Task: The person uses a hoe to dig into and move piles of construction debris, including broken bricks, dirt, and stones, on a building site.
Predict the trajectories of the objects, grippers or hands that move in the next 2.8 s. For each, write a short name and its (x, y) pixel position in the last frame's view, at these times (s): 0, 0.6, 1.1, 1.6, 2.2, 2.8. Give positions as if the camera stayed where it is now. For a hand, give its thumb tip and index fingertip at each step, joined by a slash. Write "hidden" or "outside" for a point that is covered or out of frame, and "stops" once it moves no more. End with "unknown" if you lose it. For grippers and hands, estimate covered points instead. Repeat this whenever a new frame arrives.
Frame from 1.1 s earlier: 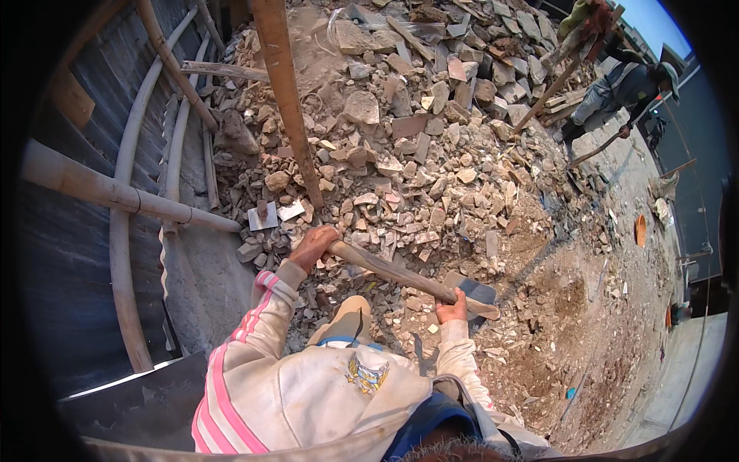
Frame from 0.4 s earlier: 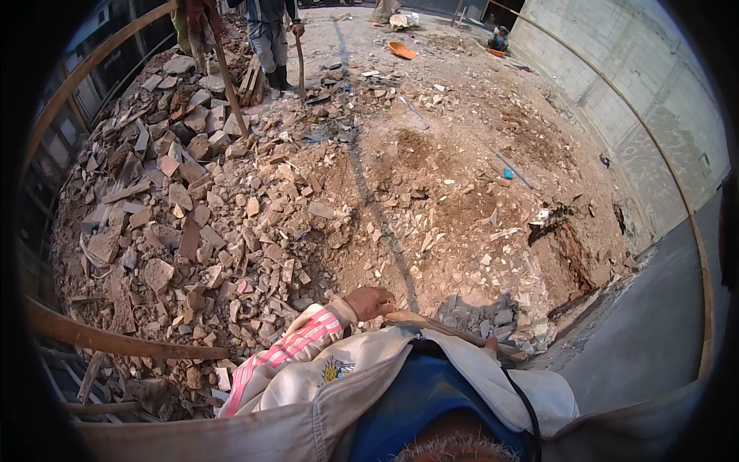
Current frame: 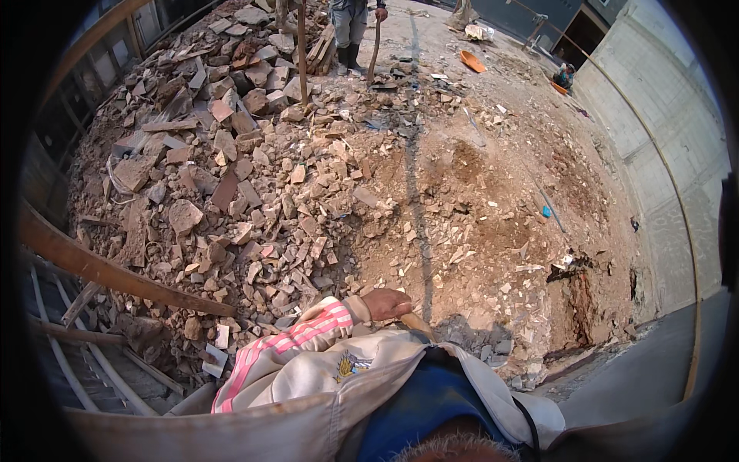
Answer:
wooden-handled hoe with metal blade: (423, 328) (444, 315) (493, 299) (476, 316) (454, 338) (406, 300)
left hand: (411, 308)/(404, 310) (434, 307)/(425, 305) (453, 332)/(445, 334) (416, 336)/(413, 330) (411, 365)/(397, 358) (410, 361)/(405, 358)
right hand: (480, 356)/(475, 357) (490, 328)/(485, 330) (505, 291)/(500, 295) (465, 294)/(461, 298) (472, 310)/(470, 313) (397, 282)/(403, 282)

